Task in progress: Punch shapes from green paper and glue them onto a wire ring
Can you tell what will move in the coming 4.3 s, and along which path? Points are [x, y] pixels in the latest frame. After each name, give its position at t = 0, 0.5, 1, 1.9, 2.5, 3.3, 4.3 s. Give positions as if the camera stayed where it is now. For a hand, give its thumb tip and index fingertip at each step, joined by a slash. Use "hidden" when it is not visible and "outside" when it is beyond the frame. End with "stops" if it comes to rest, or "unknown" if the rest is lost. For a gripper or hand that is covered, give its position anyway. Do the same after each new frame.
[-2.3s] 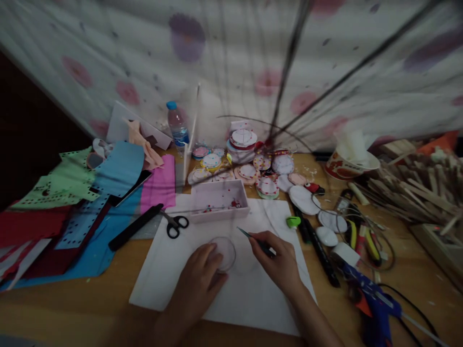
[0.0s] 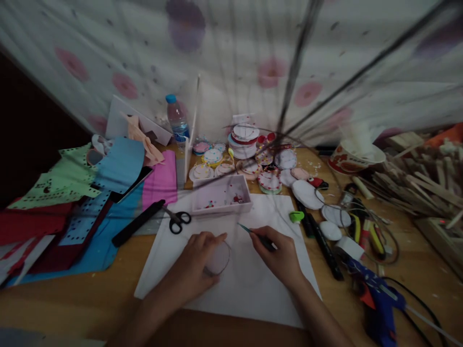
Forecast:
thin wire ring: [216, 256] [213, 248] [215, 234] stops
teal tweezers: [258, 237] [254, 240] [252, 246] [246, 267] [222, 272] [246, 228] [220, 292]
left hand: [213, 274]/[226, 236] [212, 263]/[220, 245] [211, 245]/[221, 235] [211, 260]/[215, 269] [202, 280]/[205, 289] [201, 267]/[202, 276] [191, 275]/[195, 283]
right hand: [253, 235]/[249, 235] [250, 239]/[247, 240] [246, 245]/[244, 249] [243, 265]/[244, 271] [209, 276]/[214, 277] [240, 231]/[234, 220] [210, 289]/[210, 294]

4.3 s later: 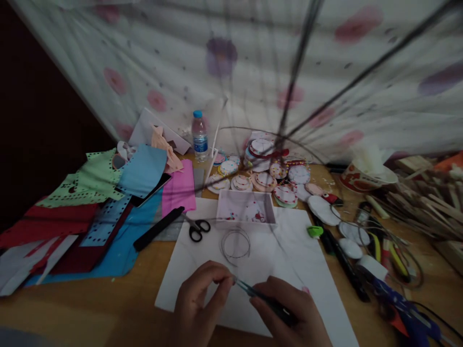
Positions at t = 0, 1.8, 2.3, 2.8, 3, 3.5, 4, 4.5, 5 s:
teal tweezers: [260, 299] [232, 297] [216, 287] [228, 278] stops
blue hot glue gun: [407, 311] hidden hidden [319, 274] [283, 269] stops
left hand: [230, 279]/[235, 288] [232, 270]/[238, 268] [222, 266]/[225, 278] [240, 278]/[236, 294] [238, 277]/[237, 292] stops

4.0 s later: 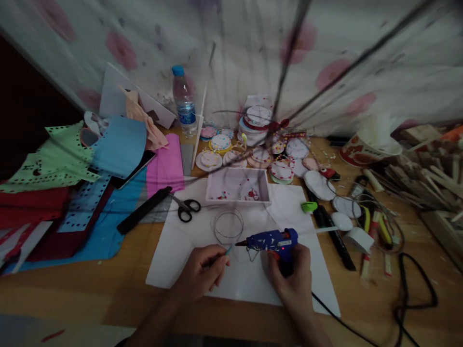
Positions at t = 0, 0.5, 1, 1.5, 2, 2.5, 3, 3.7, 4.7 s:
blue hot glue gun: [274, 242] [275, 242] [275, 242] [274, 242] [274, 242] [288, 242] [280, 209] [255, 213] [253, 212]
left hand: [227, 256]/[228, 269] [226, 257]/[227, 270] [226, 255]/[227, 267] [227, 257]/[228, 268] [226, 257]/[228, 268] [227, 256]/[227, 269] [226, 261]/[233, 254] [224, 255]/[228, 247] [226, 261]/[226, 256]
right hand: [269, 251]/[285, 247] [270, 251]/[285, 248] [269, 251]/[286, 248] [268, 252]/[285, 249] [269, 253]/[285, 248] [276, 250]/[296, 251] [274, 213]/[276, 213] [248, 228]/[258, 212] [254, 222]/[258, 221]

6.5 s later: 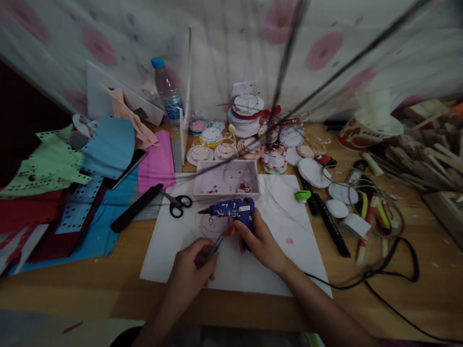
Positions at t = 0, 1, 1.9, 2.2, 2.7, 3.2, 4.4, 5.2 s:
teal tweezers: [214, 249] [213, 249] [213, 247] [213, 248] [183, 230] [201, 191] [220, 184] [218, 181]
blue hot glue gun: [235, 210] [232, 213] [236, 208] [237, 208] [285, 192] [281, 188] [275, 187] [279, 186]
left hand: [218, 253]/[217, 248] [218, 254]/[217, 248] [216, 252]/[216, 246] [218, 253]/[217, 255] [190, 233]/[190, 225] [207, 195]/[211, 189] [212, 180]/[215, 187] [217, 178]/[215, 184]
right hand: [236, 221]/[240, 218] [233, 224]/[237, 220] [237, 219]/[243, 220] [238, 219]/[244, 220] [280, 198]/[279, 199] [279, 194]/[274, 196] [272, 195]/[271, 200] [273, 195]/[273, 200]

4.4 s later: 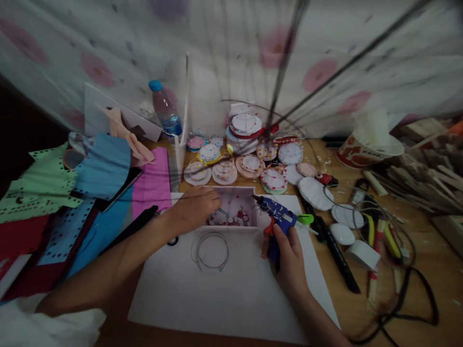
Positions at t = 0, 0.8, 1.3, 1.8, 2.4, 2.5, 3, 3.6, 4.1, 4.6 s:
teal tweezers: [218, 209] [217, 205] [211, 203] [199, 209] [199, 214] [199, 214] [193, 213] [177, 241] [222, 270] [274, 242]
blue hot glue gun: [277, 215] [281, 214] [281, 214] [284, 211] [232, 186] [234, 184] [238, 183] [304, 231] [282, 260] [283, 262]
left hand: [211, 205]/[214, 213] [215, 203]/[214, 208] [212, 204]/[215, 204] [201, 209]/[205, 210] [204, 217]/[208, 219] [203, 217]/[207, 219] [194, 214]/[197, 212] [176, 228]/[174, 226] [220, 266]/[216, 261] [193, 230]/[201, 227]
right hand: [274, 225]/[273, 229] [276, 224]/[276, 229] [278, 224]/[276, 230] [262, 234]/[273, 226] [221, 214]/[228, 197] [221, 209]/[229, 194] [224, 208]/[233, 193] [292, 253]/[298, 258] [270, 293]/[271, 271] [271, 246]/[265, 237]

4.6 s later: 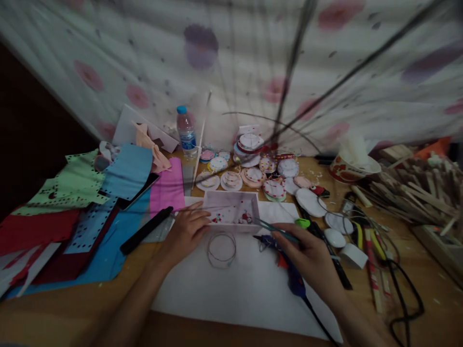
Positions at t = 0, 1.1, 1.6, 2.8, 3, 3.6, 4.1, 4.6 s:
teal tweezers: [278, 231] [234, 230] [239, 225] [267, 279] [258, 284] [251, 284] stops
pale pink tray of beads: [231, 211] [233, 213] [233, 213] [229, 202] stops
tiny pale green paper shape: hidden hidden hidden hidden [226, 269] [218, 264] [219, 268] [222, 264]
left hand: [208, 223]/[215, 221] [204, 235]/[214, 232] [203, 236]/[213, 231] [221, 264]/[228, 255] [225, 269]/[228, 270] [214, 260]/[211, 283] [218, 264]/[214, 286] [193, 251]/[192, 257]
right hand: [275, 233]/[270, 228] [230, 227]/[234, 232] [235, 223]/[234, 225] [263, 276]/[259, 281] [254, 280]/[251, 287] [247, 280]/[246, 287] [247, 279]/[247, 290] [249, 277]/[250, 288]

